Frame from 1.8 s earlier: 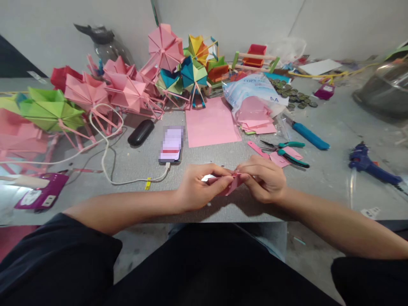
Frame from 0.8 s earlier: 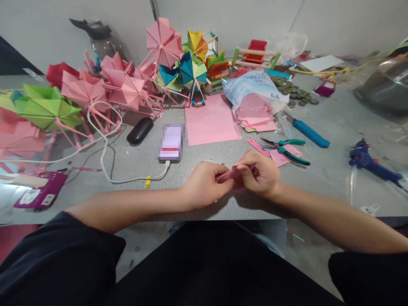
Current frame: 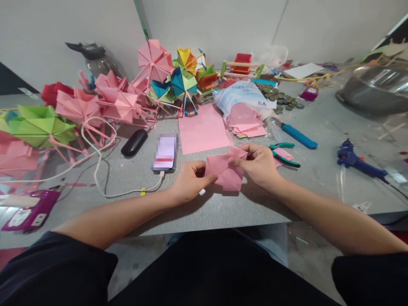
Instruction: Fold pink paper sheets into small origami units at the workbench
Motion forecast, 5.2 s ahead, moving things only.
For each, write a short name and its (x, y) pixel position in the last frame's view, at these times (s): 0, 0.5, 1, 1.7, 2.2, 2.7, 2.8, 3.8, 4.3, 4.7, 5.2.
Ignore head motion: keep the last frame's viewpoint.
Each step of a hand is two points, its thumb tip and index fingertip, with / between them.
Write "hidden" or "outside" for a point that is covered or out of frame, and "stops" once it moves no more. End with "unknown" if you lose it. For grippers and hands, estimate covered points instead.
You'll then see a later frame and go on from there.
folded pink origami paper: (226, 169) (218, 161) (212, 166) (217, 161) (218, 165) (220, 167) (220, 168) (217, 165) (219, 168) stops
left hand: (221, 177)/(216, 176) (207, 161)/(200, 152) (216, 166)/(208, 168) (213, 170)/(198, 153) (214, 172)/(206, 164) (213, 168)/(211, 167) (211, 168)/(210, 167) (214, 171)/(199, 153) (213, 168)/(209, 179) (218, 172)/(215, 180) (218, 169)/(207, 182)
right hand: (226, 161)/(233, 158) (230, 157)/(225, 148) (222, 171)/(220, 164) (224, 164)/(232, 154) (221, 167)/(221, 164) (225, 169)/(223, 166) (224, 169)/(224, 167) (224, 167)/(224, 158) (220, 172)/(218, 164) (216, 176)/(215, 175) (219, 174)/(218, 175)

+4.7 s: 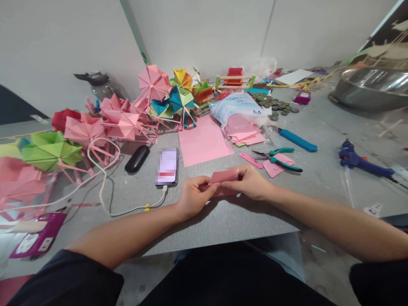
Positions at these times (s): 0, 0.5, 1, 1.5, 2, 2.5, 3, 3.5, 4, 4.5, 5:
folded pink origami paper: (224, 181) (222, 180) (221, 179) (219, 168) (216, 168) (220, 176) (225, 184) (223, 183) (216, 182) (219, 183) (220, 184)
left hand: (221, 183)/(219, 191) (220, 180)/(210, 194) (214, 178)/(210, 191) (206, 172)/(197, 163) (214, 178)/(218, 170) (220, 179)/(220, 176) (211, 181)/(217, 177) (210, 183)/(216, 183) (216, 184)/(217, 178) (219, 182)/(222, 184) (216, 183)/(219, 184)
right hand: (219, 187)/(218, 186) (222, 184)/(221, 185) (226, 179)/(236, 182) (224, 176)/(228, 175) (222, 189)/(211, 178) (223, 177)/(221, 176) (228, 178)/(227, 178) (233, 181)/(223, 184) (223, 180)/(220, 185) (221, 183)/(220, 188) (224, 180)/(225, 187)

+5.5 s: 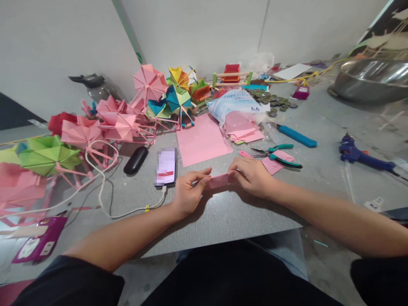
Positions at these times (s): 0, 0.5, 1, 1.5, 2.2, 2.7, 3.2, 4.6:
folded pink origami paper: (219, 182) (218, 180) (220, 178) (219, 175) (219, 173) (220, 174) (222, 177) (216, 184)
left hand: (210, 178)/(213, 180) (207, 175)/(211, 176) (210, 175)/(206, 169) (214, 177)/(205, 165) (208, 181)/(204, 166) (205, 183)/(212, 175) (210, 183)/(216, 186) (212, 185)/(213, 177)
right hand: (229, 172)/(228, 178) (227, 173)/(224, 171) (221, 178)/(230, 179) (221, 176)/(231, 175) (224, 174)/(227, 175) (223, 176)/(227, 178) (223, 179)/(222, 179) (228, 173)/(227, 171)

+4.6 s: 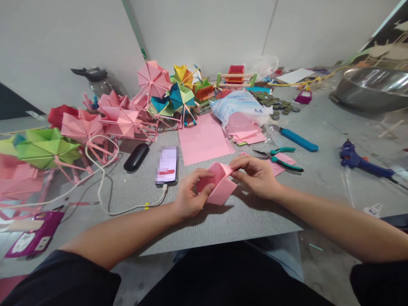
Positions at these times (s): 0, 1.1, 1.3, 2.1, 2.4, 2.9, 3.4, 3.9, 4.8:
folded pink origami paper: (219, 184) (220, 179) (220, 180) (222, 180) (222, 181) (222, 186) (218, 188) (221, 197) (220, 186)
left hand: (214, 185)/(215, 177) (216, 185)/(219, 184) (217, 185)/(220, 182) (218, 186)/(222, 184) (219, 187)/(223, 184) (220, 186)/(219, 186) (217, 184)/(215, 179) (217, 195)/(221, 186) (209, 187)/(217, 185)
right hand: (230, 173)/(230, 171) (227, 177)/(226, 179) (227, 178)/(225, 182) (229, 178)/(226, 179) (226, 179)/(224, 182) (228, 182)/(232, 190) (229, 179)/(238, 188) (225, 178)/(238, 188) (226, 182)/(228, 178)

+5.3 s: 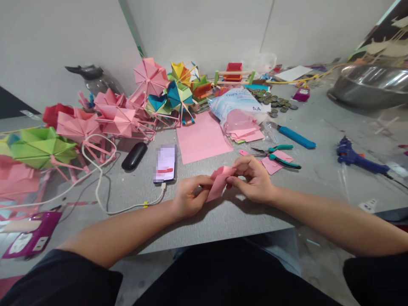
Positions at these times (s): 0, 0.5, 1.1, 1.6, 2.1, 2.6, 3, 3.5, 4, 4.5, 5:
folded pink origami paper: (219, 182) (214, 185) (213, 184) (217, 177) (216, 178) (216, 178) (216, 179) (215, 180) (219, 175) (215, 173) (214, 170)
left hand: (210, 186)/(217, 185) (214, 188)/(216, 182) (211, 183)/(216, 179) (215, 183)/(218, 182) (215, 182)/(217, 182) (215, 184)/(219, 183) (217, 184)/(221, 182) (213, 179)/(209, 182) (211, 170)/(203, 186) (210, 169)/(201, 183) (208, 168)/(201, 181)
right hand: (228, 180)/(232, 169) (224, 186)/(226, 179) (222, 182)/(218, 180) (222, 177)/(222, 180) (225, 176)/(220, 182) (222, 179)/(216, 185) (221, 178)/(217, 181) (226, 175)/(232, 182) (231, 165)/(244, 176) (229, 171)/(241, 181) (226, 170)/(242, 180)

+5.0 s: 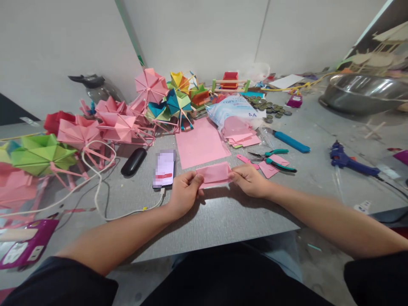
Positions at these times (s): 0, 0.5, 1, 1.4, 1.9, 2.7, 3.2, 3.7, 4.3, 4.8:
folded pink origami paper: (213, 175) (224, 181) (283, 169) (283, 165) (282, 167) stops
teal-handled pliers: (271, 159) (269, 157) (297, 154) (303, 148) (295, 164) (289, 173) stops
left hand: (206, 173)/(200, 186) (209, 177)/(201, 190) (252, 161)/(241, 158) (257, 160)/(256, 157) (261, 162)/(260, 162) (208, 172)/(206, 171) (208, 172)/(202, 164) (210, 173)/(210, 164) (189, 160)/(194, 152) (195, 167)/(199, 166)
right hand: (225, 175)/(240, 184) (254, 161)/(261, 158) (265, 144)/(268, 146) (273, 133)/(274, 139) (264, 147)/(276, 151) (249, 146)/(252, 153) (224, 161)/(225, 158) (222, 160)/(215, 145) (222, 144)/(223, 139) (222, 153)/(226, 141)

